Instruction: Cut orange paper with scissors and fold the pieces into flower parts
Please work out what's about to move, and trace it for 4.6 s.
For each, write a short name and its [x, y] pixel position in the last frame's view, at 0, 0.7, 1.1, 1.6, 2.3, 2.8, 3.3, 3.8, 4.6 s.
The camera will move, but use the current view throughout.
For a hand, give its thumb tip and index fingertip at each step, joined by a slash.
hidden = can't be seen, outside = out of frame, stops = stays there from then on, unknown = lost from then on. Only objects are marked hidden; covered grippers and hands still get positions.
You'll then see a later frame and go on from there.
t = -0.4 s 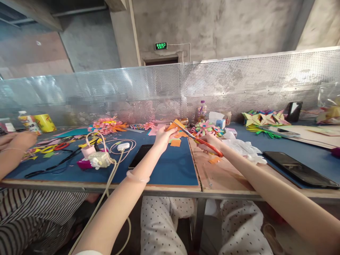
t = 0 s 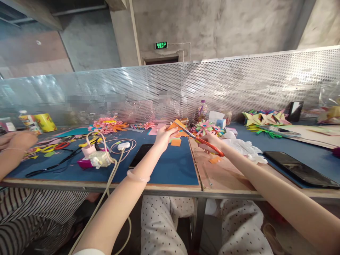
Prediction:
scissors with red and yellow handles: [199, 140] [199, 140] [198, 140] [202, 136] [200, 131] [199, 133] [198, 134] [199, 139] [199, 140]
orange paper piece: [175, 125] [175, 127] [175, 127] [171, 128] [186, 139] [187, 139] [181, 132] [178, 130] [178, 129]
left hand: [178, 129]/[176, 125] [177, 130]/[175, 127] [178, 130]/[176, 126] [176, 130]/[174, 127] [187, 142]/[188, 139] [187, 136]/[185, 136] [180, 129]/[178, 128] [176, 126]/[175, 124] [176, 125]/[175, 124]
right hand: [202, 146]/[203, 148] [201, 147]/[204, 148] [200, 147]/[203, 149] [196, 139]/[201, 143] [195, 137]/[199, 136] [193, 140]/[195, 137] [194, 139]/[201, 145] [195, 146]/[203, 148] [195, 146]/[205, 148]

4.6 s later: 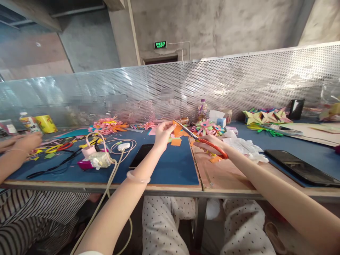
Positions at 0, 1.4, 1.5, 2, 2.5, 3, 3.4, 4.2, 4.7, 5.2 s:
scissors with red and yellow handles: [199, 140] [200, 140] [200, 140] [200, 140] [202, 138] [219, 130] [221, 127] [197, 150] stops
orange paper piece: [177, 129] [178, 130] [178, 130] [178, 130] [173, 128] [171, 127] [172, 127] [164, 125] [162, 129] [170, 133]
left hand: [176, 125]/[174, 124] [176, 125]/[174, 124] [176, 125]/[174, 124] [176, 126]/[174, 125] [171, 123]/[169, 122] [169, 123]/[166, 122] [170, 123]/[167, 122] [168, 123]/[169, 122] [165, 125]/[167, 127] [174, 129]/[177, 131]
right hand: [196, 145]/[205, 147] [196, 144]/[207, 147] [196, 144]/[208, 147] [197, 145]/[206, 148] [198, 140]/[208, 145] [217, 120]/[208, 128] [215, 122]/[209, 129] [200, 151]/[204, 151] [193, 141]/[198, 143] [207, 136]/[211, 136]

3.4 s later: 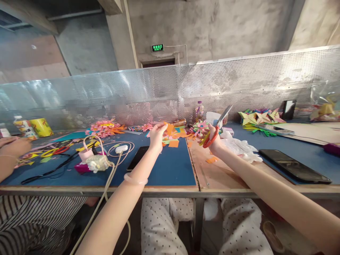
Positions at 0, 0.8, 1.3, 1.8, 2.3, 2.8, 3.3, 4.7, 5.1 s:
scissors with red and yellow handles: [216, 128] [194, 151] stops
orange paper piece: [169, 129] [161, 127] [159, 131] [167, 135] [176, 141] [180, 143] [181, 141] [181, 134] [181, 134]
left hand: [167, 125]/[165, 125] [165, 125]/[166, 124] [162, 128]/[164, 129] [171, 131]/[174, 133] [178, 132]/[182, 145] [185, 140]/[183, 145] [184, 139]/[187, 142] [180, 134]/[181, 133] [181, 134]/[181, 133]
right hand: [211, 123]/[205, 130] [197, 152]/[201, 152] [190, 143]/[195, 145] [204, 138]/[208, 137] [183, 133]/[185, 142] [183, 141]/[182, 144] [187, 141]/[181, 135] [185, 135]/[184, 135] [184, 135]/[185, 134]

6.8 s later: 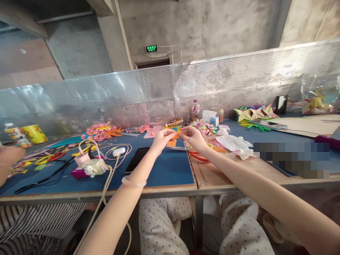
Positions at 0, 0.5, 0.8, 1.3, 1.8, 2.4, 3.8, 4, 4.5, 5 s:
right hand: [180, 134]/[181, 131] [180, 134]/[181, 132] [179, 135]/[180, 133] [178, 137]/[178, 141] [180, 135]/[180, 140] [184, 130]/[181, 137] [176, 140]/[176, 146] [176, 141]/[177, 147] [174, 142]/[176, 148] [176, 140]/[175, 146]

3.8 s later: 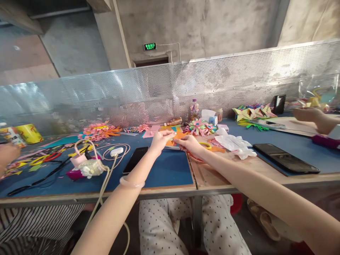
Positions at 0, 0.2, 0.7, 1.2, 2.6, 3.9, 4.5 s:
scissors with red and yellow handles: [192, 152] [192, 152] [192, 152] [192, 152] [189, 129] [201, 129] [198, 134]
orange paper piece: [178, 137] [178, 137] [179, 137] [179, 136] [174, 133] [170, 117] [172, 122]
left hand: [176, 133]/[176, 133] [176, 134]/[176, 133] [176, 132]/[177, 132] [177, 134]/[176, 133] [177, 132]/[177, 130] [174, 118]/[171, 116] [176, 122]/[172, 120]
right hand: [175, 140]/[175, 146] [175, 141]/[176, 147] [173, 142]/[175, 148] [175, 140]/[174, 146] [191, 138]/[193, 135] [201, 135]/[202, 136] [201, 142]/[203, 142]

